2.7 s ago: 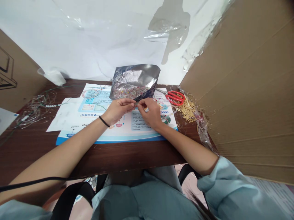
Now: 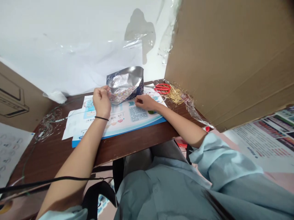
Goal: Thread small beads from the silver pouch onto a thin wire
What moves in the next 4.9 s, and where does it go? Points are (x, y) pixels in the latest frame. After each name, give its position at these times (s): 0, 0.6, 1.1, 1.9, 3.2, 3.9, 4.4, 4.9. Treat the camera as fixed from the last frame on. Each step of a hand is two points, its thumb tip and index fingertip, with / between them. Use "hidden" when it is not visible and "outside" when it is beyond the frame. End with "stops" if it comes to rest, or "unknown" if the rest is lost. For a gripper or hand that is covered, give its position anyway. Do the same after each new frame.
thin beading wire: (133, 100) (129, 98) (128, 101) (131, 102) (130, 103) stops
right hand: (137, 103)/(137, 104) (132, 99)/(132, 100) (129, 100)/(129, 97) (132, 103)/(131, 105) (131, 105)/(130, 107) stops

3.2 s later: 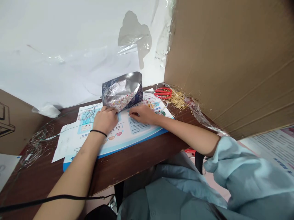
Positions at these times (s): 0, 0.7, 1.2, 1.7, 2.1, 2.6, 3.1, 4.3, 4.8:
left hand: (115, 114)/(118, 114) (114, 115)/(120, 108) (115, 112)/(119, 112) (114, 110)/(118, 108) (124, 105)/(126, 110) (129, 111)/(128, 109) (130, 110)/(129, 111) (131, 109)/(130, 113) (130, 110)/(131, 113)
right hand: (131, 115)/(129, 116) (132, 115)/(130, 117) (131, 116)/(130, 118) (132, 115)/(131, 117) (132, 108)/(130, 110) (133, 107)/(130, 108) (132, 107)/(131, 110) stops

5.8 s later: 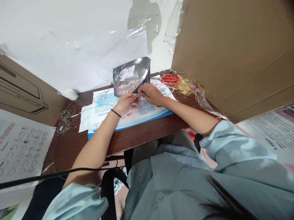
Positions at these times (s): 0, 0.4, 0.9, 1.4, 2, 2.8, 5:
thin beading wire: (138, 94) (139, 93) (137, 94) (137, 94) (138, 93) (137, 92) (131, 90)
left hand: (136, 95)/(139, 98) (137, 95)/(139, 98) (137, 95)/(139, 98) (139, 94)/(138, 98) (131, 88)/(132, 94) (131, 85)/(131, 93) (122, 85)/(125, 93)
right hand: (140, 93)/(140, 96) (141, 92)/(140, 95) (139, 94)/(139, 96) (138, 95)/(138, 97) (141, 88)/(144, 90) (137, 90)/(139, 94) unknown

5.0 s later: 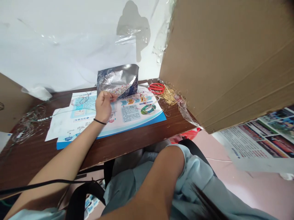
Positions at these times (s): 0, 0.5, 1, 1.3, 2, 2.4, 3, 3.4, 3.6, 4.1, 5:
thin beading wire: (117, 97) (109, 96) (115, 94) (119, 94) (119, 96) (121, 101) (121, 104) (121, 104) (121, 103) (121, 99) (122, 99)
left hand: (106, 91)/(110, 99) (99, 89)/(106, 98) (103, 92)/(110, 99) (107, 93)/(114, 98) (118, 96)/(118, 102) (122, 99)/(120, 108) (108, 103)/(112, 104) (108, 103)/(112, 104) (107, 101)/(111, 99) (121, 102)/(120, 99) (122, 103)/(121, 100)

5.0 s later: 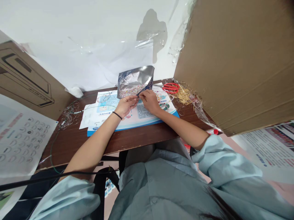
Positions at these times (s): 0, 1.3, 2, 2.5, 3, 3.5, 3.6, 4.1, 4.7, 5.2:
left hand: (138, 101)/(137, 97) (139, 100)/(138, 98) (139, 97)/(137, 100) (137, 97)/(138, 101) (139, 96)/(137, 103) (128, 91)/(129, 95) (122, 90)/(124, 93) (109, 84)/(111, 90) (133, 91)/(130, 96) (139, 98)/(137, 103)
right hand: (141, 95)/(138, 99) (140, 97)/(139, 100) (139, 97)/(137, 99) (139, 97)/(137, 99) (138, 99)/(136, 99) (140, 96)/(140, 98) (140, 96)/(141, 98) (142, 102)/(141, 103) (140, 91)/(141, 94) (138, 101)/(138, 102)

